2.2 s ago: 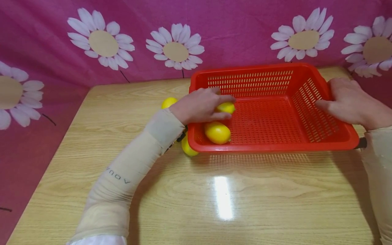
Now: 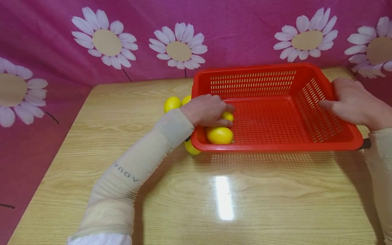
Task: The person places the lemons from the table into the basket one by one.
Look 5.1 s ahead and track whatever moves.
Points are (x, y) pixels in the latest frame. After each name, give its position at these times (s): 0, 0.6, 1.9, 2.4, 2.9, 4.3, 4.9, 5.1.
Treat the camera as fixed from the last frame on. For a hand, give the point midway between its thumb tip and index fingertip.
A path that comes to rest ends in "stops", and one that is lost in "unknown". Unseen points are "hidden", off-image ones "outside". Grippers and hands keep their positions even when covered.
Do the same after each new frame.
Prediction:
left hand: (231, 122) (231, 123) (234, 120) (235, 118) (233, 110) (200, 83) (187, 86) (186, 87)

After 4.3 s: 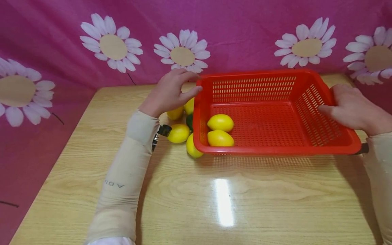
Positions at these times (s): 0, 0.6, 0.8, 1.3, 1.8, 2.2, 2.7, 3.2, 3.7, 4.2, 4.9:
yellow lemon: (175, 110) (175, 110) (175, 110) (175, 110) (175, 110) (175, 110) (175, 110) (176, 109) (176, 109) (175, 106) (174, 100)
left hand: (203, 87) (190, 90) (189, 91) (188, 97) (189, 101) (188, 105) (188, 108) (188, 109) (188, 110) (186, 108) (185, 100)

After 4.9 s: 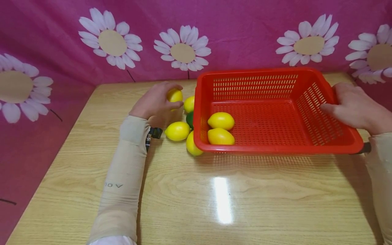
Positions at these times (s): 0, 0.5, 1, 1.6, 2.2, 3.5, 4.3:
yellow lemon: (175, 97) (175, 94) (177, 92) (181, 85) (191, 83) (212, 82) (223, 84)
left hand: (186, 98) (187, 95) (189, 94) (194, 88) (203, 86) (222, 86) (231, 89)

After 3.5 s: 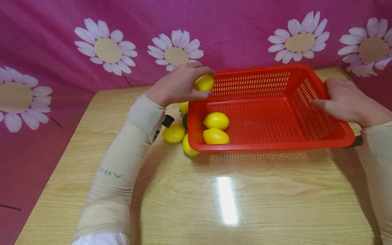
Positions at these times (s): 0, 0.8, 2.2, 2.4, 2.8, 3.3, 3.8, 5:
yellow lemon: (204, 84) (215, 85) (236, 81) (236, 82) (237, 83) (238, 88) (232, 95) (225, 99)
left hand: (214, 87) (223, 90) (244, 87) (244, 88) (245, 89) (246, 95) (240, 100) (234, 103)

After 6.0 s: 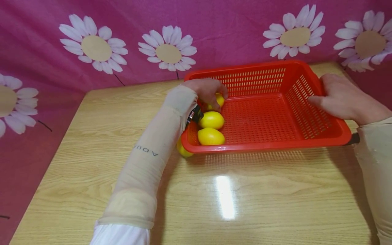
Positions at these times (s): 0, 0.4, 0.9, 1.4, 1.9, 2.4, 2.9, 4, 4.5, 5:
left hand: (225, 106) (225, 107) (226, 107) (229, 101) (225, 94) (219, 86) (206, 80) (179, 84) (185, 94) (191, 99)

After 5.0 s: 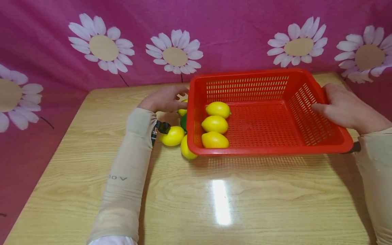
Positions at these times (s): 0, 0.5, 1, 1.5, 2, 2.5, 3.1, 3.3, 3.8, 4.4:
left hand: (196, 102) (190, 102) (184, 99) (191, 104) (194, 105) (192, 106) (189, 107) stops

